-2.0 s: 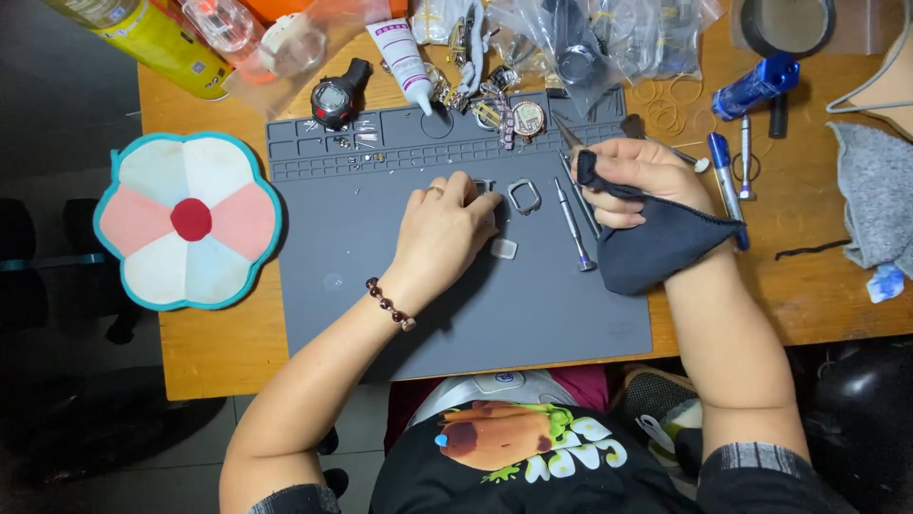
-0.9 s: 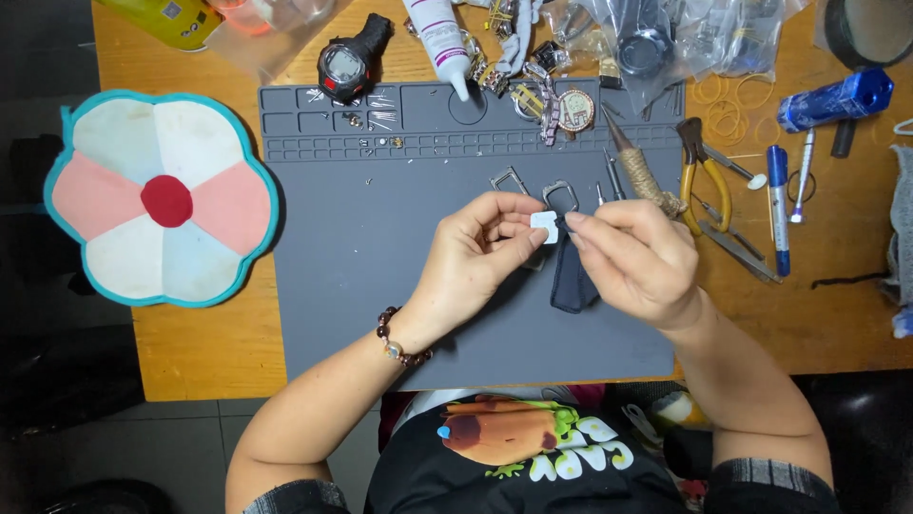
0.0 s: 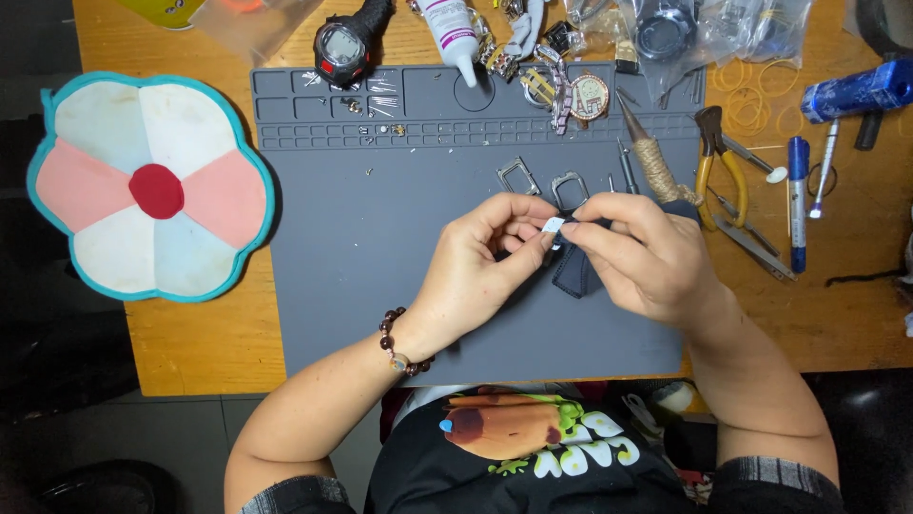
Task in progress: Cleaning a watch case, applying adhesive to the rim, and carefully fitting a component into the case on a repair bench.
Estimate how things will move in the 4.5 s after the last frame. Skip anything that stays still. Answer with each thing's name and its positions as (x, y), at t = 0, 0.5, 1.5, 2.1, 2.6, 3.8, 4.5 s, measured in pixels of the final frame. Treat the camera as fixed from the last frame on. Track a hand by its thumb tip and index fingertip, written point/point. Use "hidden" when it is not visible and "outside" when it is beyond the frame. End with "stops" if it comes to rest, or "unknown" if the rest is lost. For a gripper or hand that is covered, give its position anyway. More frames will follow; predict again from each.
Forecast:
small white square watch dial: (553, 230) (552, 224) (574, 256) (574, 285) (566, 280) (555, 232) (555, 235)
dark navy cleaning cloth: (576, 268) (635, 280) (627, 289) (616, 262) (623, 236) (581, 273) (581, 260)
left hand: (548, 242)/(551, 214) (546, 230)/(549, 213) (570, 259)/(573, 251) (567, 285)/(571, 272) (552, 280)/(563, 261) (554, 245)/(561, 219) (550, 248)/(559, 223)
right hand: (589, 227)/(571, 229) (618, 208)/(610, 193) (590, 229)/(596, 221) (609, 200)/(656, 200) (583, 214)/(614, 201) (582, 232)/(570, 232) (592, 220)/(582, 218)

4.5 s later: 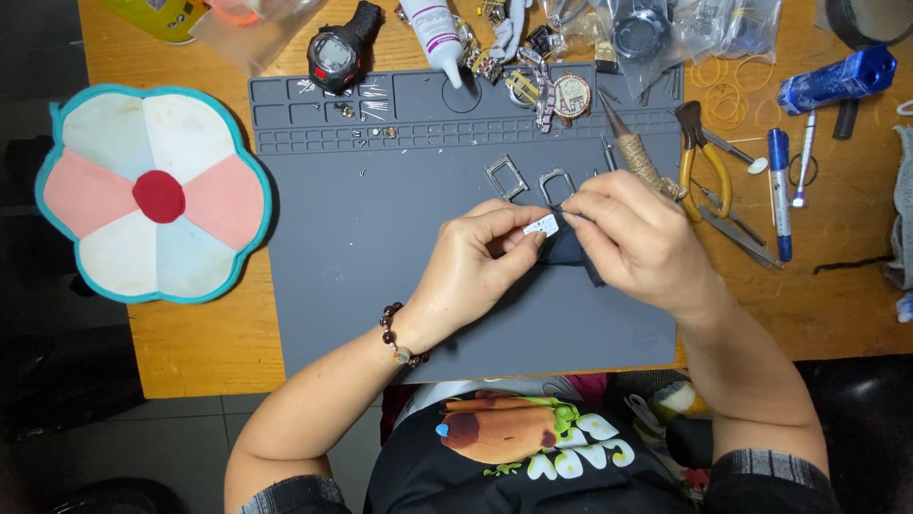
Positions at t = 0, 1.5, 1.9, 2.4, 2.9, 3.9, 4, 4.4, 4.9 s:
small white square watch dial: (542, 226) (541, 214) (531, 208) (535, 217) (536, 214) (528, 202) (529, 202) (547, 219) (545, 216)
dark navy cleaning cloth: (566, 247) (562, 258) (579, 264) (566, 266) (571, 264) (569, 268) (570, 271) (572, 261) (561, 261)
left hand: (538, 239)/(546, 214) (538, 231)/(544, 208) (531, 219)/(532, 199) (533, 228)/(535, 208) (528, 217)/(539, 198) (520, 205)/(522, 199) (520, 205)/(520, 204) (536, 222)/(543, 206) (532, 220)/(540, 207)
right hand: (576, 209)/(566, 206) (566, 214)/(554, 213) (578, 210)/(572, 211) (561, 218)/(555, 219) (566, 213)/(560, 214) (561, 220)/(559, 224) (558, 222)/(557, 226) (575, 205)/(569, 203) (569, 214)/(561, 219)

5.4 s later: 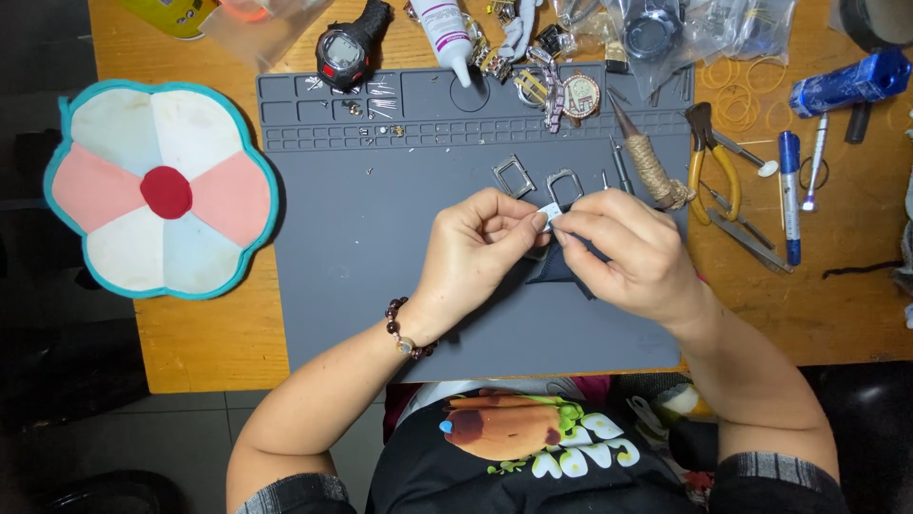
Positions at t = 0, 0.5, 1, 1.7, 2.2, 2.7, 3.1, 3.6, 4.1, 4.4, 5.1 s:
dark navy cleaning cloth: (559, 267) (573, 264) (565, 261) (562, 266) (572, 269) (573, 265) (572, 276) (575, 278) (577, 258) (583, 253) (597, 264)
left hand: (539, 220)/(541, 214) (528, 204)/(529, 198) (540, 221)/(544, 209) (536, 216)/(540, 204) (534, 215)/(551, 201) (540, 214)/(557, 195) (544, 224)/(553, 202) (545, 222)/(561, 199) (550, 235)/(554, 203) (549, 230)/(558, 201) (553, 238)/(571, 205)
right hand: (564, 223)/(555, 228) (576, 214)/(571, 218) (571, 213)/(567, 217) (560, 225)/(556, 229) (575, 221)/(572, 218) (579, 216)/(574, 217) (566, 236)/(566, 239) (570, 236)/(570, 239) (580, 209)/(576, 210) (589, 202)/(588, 201) (599, 198)/(598, 195)

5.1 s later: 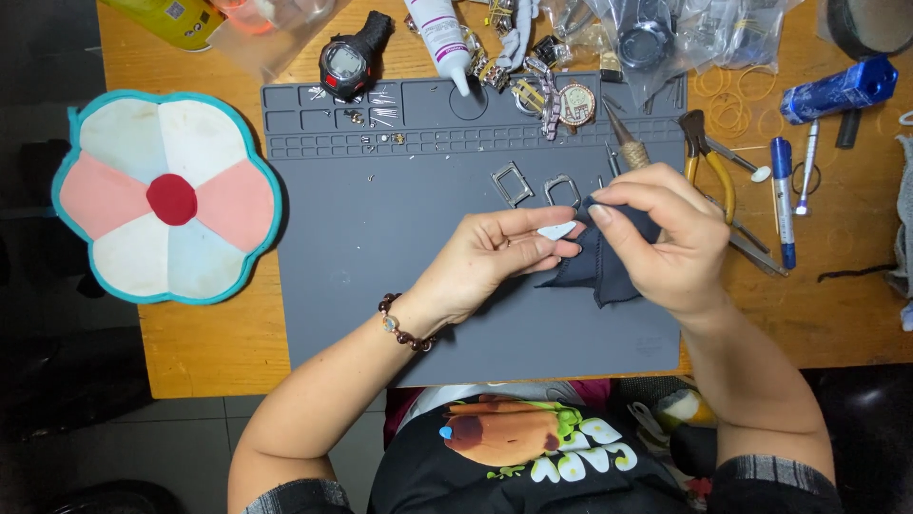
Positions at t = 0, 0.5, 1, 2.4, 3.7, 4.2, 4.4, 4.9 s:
small white square watch dial: (556, 230) (529, 190) (496, 140) (634, 177) (565, 258) stops
dark navy cleaning cloth: (596, 267) (602, 271) (839, 262) (898, 250) stops
rectangular metal watch case: (512, 184) (512, 184) (512, 184) (516, 183) (512, 171) (513, 167) (517, 176) (551, 210)
pink-bristled brush with black handle: (690, 265) (690, 265) (690, 265) (690, 265) (690, 265) (690, 265) (696, 254) (751, 198)
left hand: (552, 241)/(570, 209) (518, 193)/(536, 186) (466, 179)/(485, 142) (521, 205)/(517, 166) (509, 200)/(501, 137) (487, 177)/(502, 137) (500, 185)/(514, 143) (533, 216)/(561, 177)
right hand: (597, 201)/(596, 198) (610, 212)/(606, 210) (822, 183)/(823, 174) (650, 179)/(653, 166) (631, 224)/(620, 220) (802, 201)/(794, 196) (698, 260)/(710, 243) (748, 197)/(787, 174)

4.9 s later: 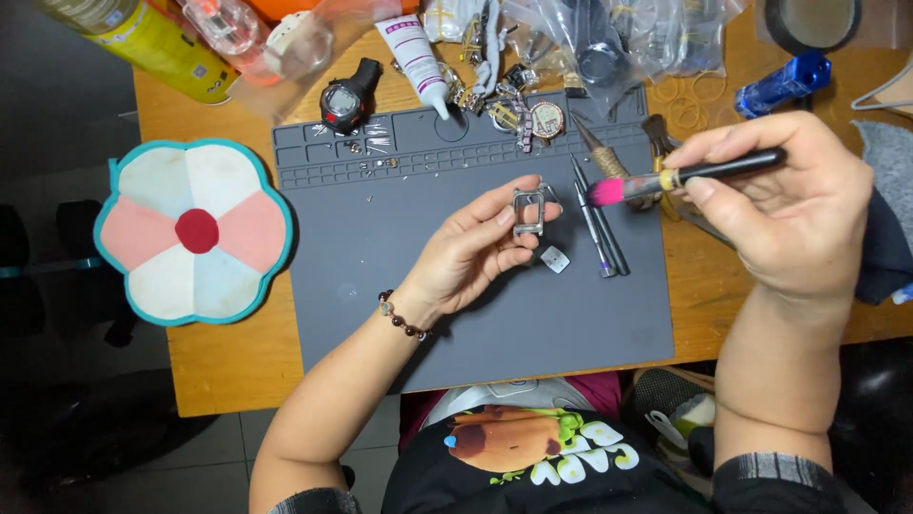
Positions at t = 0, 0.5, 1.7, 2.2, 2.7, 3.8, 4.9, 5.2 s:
rectangular metal watch case: (529, 211) (531, 210) (532, 209) (535, 215) (534, 217) (533, 212) (485, 170) (501, 185)
pink-bristled brush with black handle: (682, 176) (593, 203) (598, 210) (584, 216) (591, 209) (582, 224) (598, 201) (624, 220)
left hand: (512, 217)/(536, 183) (514, 217)/(533, 185) (516, 214)/(533, 186) (523, 217)/(536, 191) (525, 221)/(538, 198) (520, 218)/(533, 191) (469, 176)/(479, 141) (481, 192)/(496, 160)
right hand: (690, 180)/(717, 156) (597, 205)/(634, 149) (596, 208)/(613, 192) (573, 211)/(589, 205) (578, 203)/(597, 198) (572, 205)/(595, 205) (602, 230)/(582, 223) (642, 259)/(628, 248)

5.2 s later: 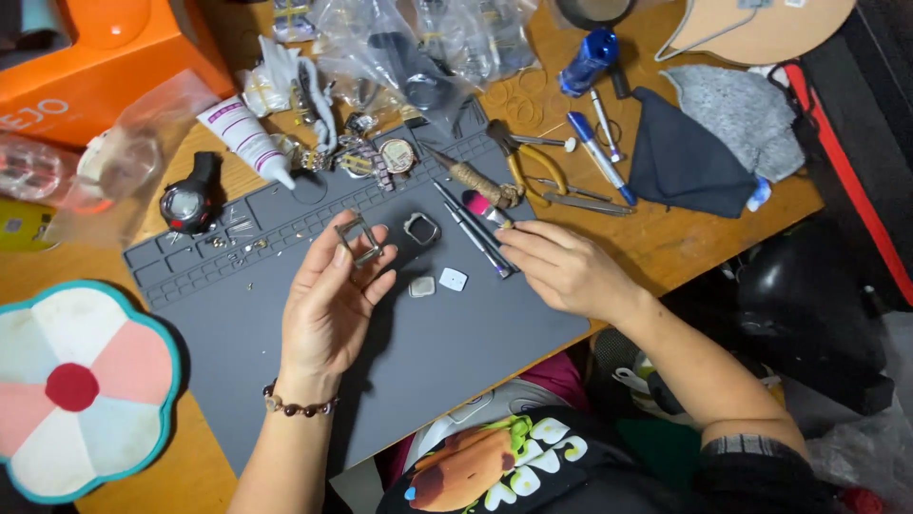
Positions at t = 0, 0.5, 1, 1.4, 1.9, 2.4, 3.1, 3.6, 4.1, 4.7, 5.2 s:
dark navy cleaning cloth: (685, 160) (657, 169) (597, 205) (403, 269) (392, 276) (406, 283) (409, 286) (402, 268) (424, 267) (491, 291) hidden
rectangular metal watch case: (358, 240) (374, 240) (373, 247) (387, 246) (372, 249) (369, 247) (373, 242) (378, 249) (387, 253) (386, 252) (368, 247)
pink-bristled brush with black handle: (502, 221) (479, 221) stops
left hand: (343, 252)/(351, 215) (359, 255)/(376, 224) (357, 258)/(373, 222) (375, 260)/(384, 227) (357, 265)/(365, 234) (349, 252)/(374, 228) (357, 254)/(368, 222) (359, 255)/(385, 238) (371, 262)/(387, 234) (370, 261)/(389, 234) (283, 246)/(377, 234)
right hand: (518, 258)/(502, 253) (647, 102)/(661, 97) (553, 142)/(544, 126) (385, 244)/(375, 235) (389, 267)/(359, 260) (400, 248)/(373, 248) (395, 254)/(371, 249) (400, 237)/(372, 232) (423, 234)/(400, 244) (473, 245)/(454, 258) unknown

